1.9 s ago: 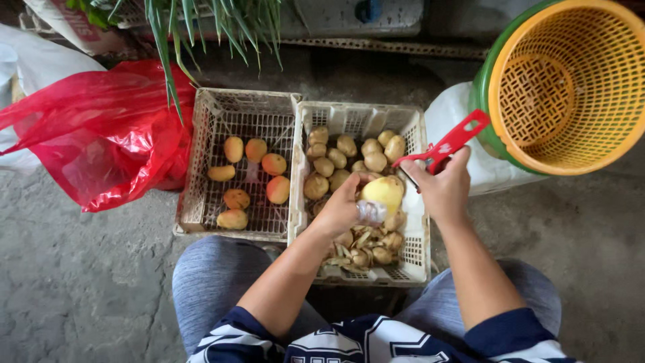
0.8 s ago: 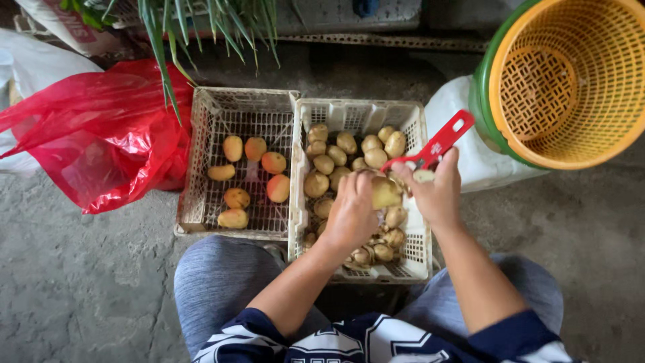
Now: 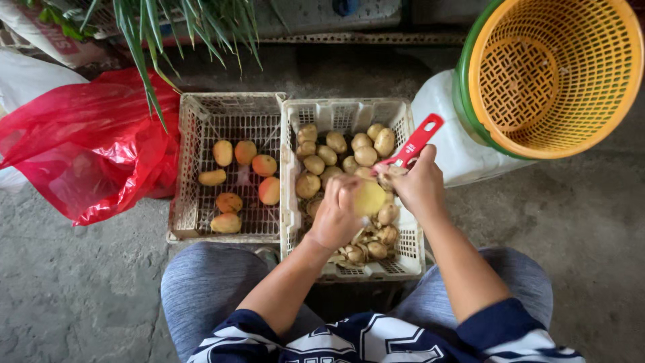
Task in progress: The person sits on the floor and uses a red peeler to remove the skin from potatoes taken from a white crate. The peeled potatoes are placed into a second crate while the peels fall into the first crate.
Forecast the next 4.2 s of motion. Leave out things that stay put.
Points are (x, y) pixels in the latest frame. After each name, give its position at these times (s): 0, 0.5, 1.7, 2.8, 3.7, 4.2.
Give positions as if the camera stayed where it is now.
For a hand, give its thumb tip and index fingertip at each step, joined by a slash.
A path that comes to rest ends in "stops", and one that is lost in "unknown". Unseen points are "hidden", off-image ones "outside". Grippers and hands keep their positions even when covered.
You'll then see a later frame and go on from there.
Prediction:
red peeler: (410, 147) (416, 142) (389, 165) (392, 162) (401, 151) (402, 132)
oval yellow potato: (368, 198) (334, 166) (228, 129) stops
left hand: (365, 207)/(360, 181) (324, 164)/(338, 154) (349, 228)/(348, 215) (342, 174)/(358, 176) (344, 172)/(356, 171) (351, 171)/(361, 172)
right hand: (379, 166)/(418, 154) (394, 168)/(424, 148) (388, 157)/(397, 165) (352, 200)/(393, 164) (362, 176)/(400, 156) (362, 152)/(405, 137)

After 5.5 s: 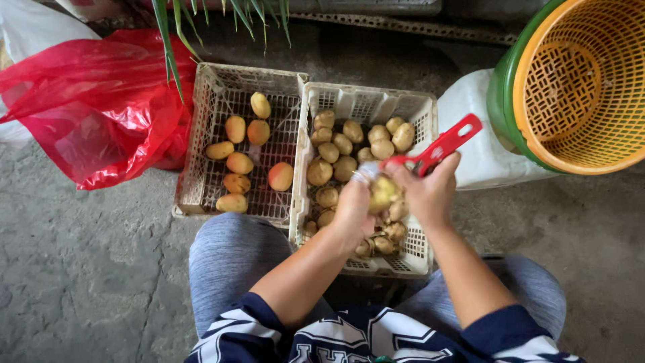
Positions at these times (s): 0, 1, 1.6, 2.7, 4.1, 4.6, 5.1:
red peeler: (436, 150) (443, 150) (443, 145) (442, 146) (433, 151) (453, 144) (424, 143)
round yellow-brown potato: (382, 195) (398, 205) (392, 200) (386, 193) (378, 193) (370, 180) (377, 192)
left hand: (378, 170)/(391, 178) (380, 171)/(388, 168) (372, 171)/(381, 170) (367, 162)/(377, 164) (365, 166)/(382, 168) (344, 159)/(364, 160) (361, 163)/(370, 161)
right hand: (392, 162)/(434, 152) (405, 154)/(437, 150) (401, 151)/(438, 147) (391, 155)/(437, 149) (399, 164)/(425, 155) (407, 152)/(448, 145) (381, 158)/(423, 149)

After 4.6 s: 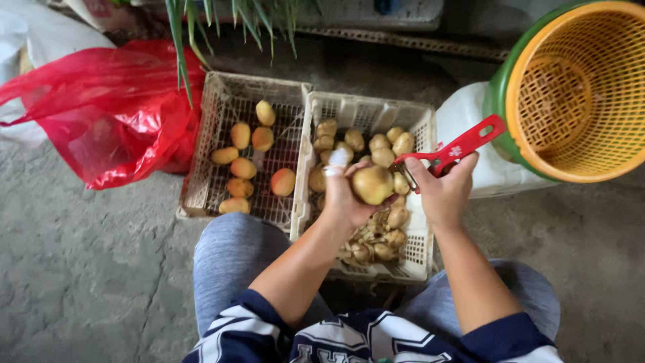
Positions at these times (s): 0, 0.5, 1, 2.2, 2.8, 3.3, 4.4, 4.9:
red peeler: (453, 150) (425, 149) (437, 146) (449, 161) (451, 158) (453, 146) (421, 158) (431, 160)
round yellow-brown potato: (372, 185) (378, 197) (392, 208) (384, 202) (380, 193) (395, 202) (370, 195) (387, 195)
left hand: (346, 163)/(366, 165) (363, 167)/(371, 166) (372, 174)/(383, 175) (380, 173)/(396, 182) (370, 170)/(386, 178) (379, 177)/(396, 181) (359, 171)/(369, 169) (376, 176)/(378, 168)
right hand: (408, 157)/(448, 151) (383, 163)/(423, 155) (398, 158)/(431, 154) (400, 176)/(454, 149) (401, 169)/(451, 149) (406, 156)/(448, 148) (388, 165)/(422, 159) (404, 169)/(423, 170)

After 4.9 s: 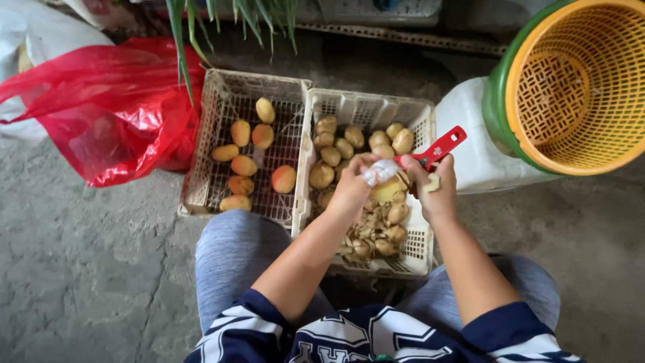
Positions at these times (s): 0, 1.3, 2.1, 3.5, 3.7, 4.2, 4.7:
red peeler: (433, 152) (454, 144) (424, 158) (458, 145) (434, 157) (430, 148) (435, 153)
round yellow-brown potato: (388, 188) (388, 186) (374, 188) (378, 177) (380, 184) stops
left hand: (378, 169)/(379, 161) (380, 162)/(385, 158) (358, 154)/(368, 153) (364, 150)/(379, 153) (366, 153)/(384, 160) stops
right hand: (406, 161)/(425, 162) (416, 152)/(448, 149) (379, 176)/(419, 160) (416, 155)/(456, 146) (390, 181)/(431, 151) (389, 157)/(431, 150) (399, 161)/(429, 153)

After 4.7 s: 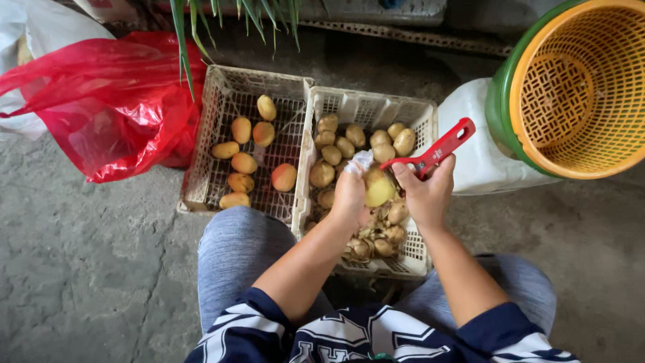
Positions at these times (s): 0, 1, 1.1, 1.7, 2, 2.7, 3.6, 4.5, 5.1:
red peeler: (433, 154) (450, 144) (443, 153) (436, 156) (447, 141) (438, 164) (436, 152) (447, 148) (438, 147)
round yellow-brown potato: (378, 189) (394, 199) (383, 192) (382, 191) (389, 185) (380, 190) (382, 186) (374, 179) (338, 166)
left hand: (366, 159)/(382, 160) (384, 167)/(399, 177) (376, 165)/(392, 173) (369, 163)/(380, 160) (376, 166)/(383, 164) (363, 162)/(378, 164) (368, 165)/(377, 162) (357, 164)/(369, 159) (313, 151)/(328, 152)
right hand: (397, 163)/(428, 154) (400, 152)/(445, 146) (394, 167)/(438, 148) (393, 176)/(431, 160) (406, 150)/(444, 141) (390, 180)/(429, 165) (400, 158)/(431, 156) (409, 157)/(444, 143) (424, 147)/(436, 152)

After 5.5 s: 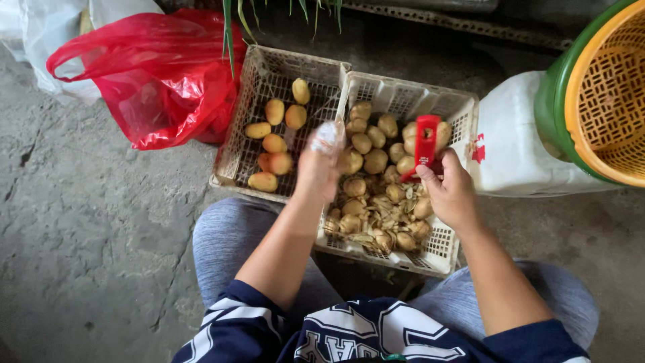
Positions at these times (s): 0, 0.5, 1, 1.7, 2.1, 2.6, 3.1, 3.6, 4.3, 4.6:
red peeler: (424, 146) (421, 181) (411, 195) (445, 182) (434, 186) (422, 178) (419, 177) (456, 179) (423, 175) (444, 178)
left hand: (328, 128)/(336, 124) (397, 163)/(415, 171) (403, 186)/(415, 186) (419, 177)/(420, 160) (412, 168)/(417, 166) (407, 166)/(416, 165) (405, 177)/(400, 164) (398, 177)/(400, 166) (409, 177)/(405, 156) (404, 179)/(405, 159)
right hand: (419, 168)/(429, 161) (403, 184)/(411, 179) (402, 200)/(412, 187) (423, 184)/(424, 184) (415, 188)/(414, 183) (412, 184)/(416, 178) (413, 188)/(425, 184) (432, 177)/(431, 177) (417, 187)/(417, 169) (427, 185)/(426, 183)

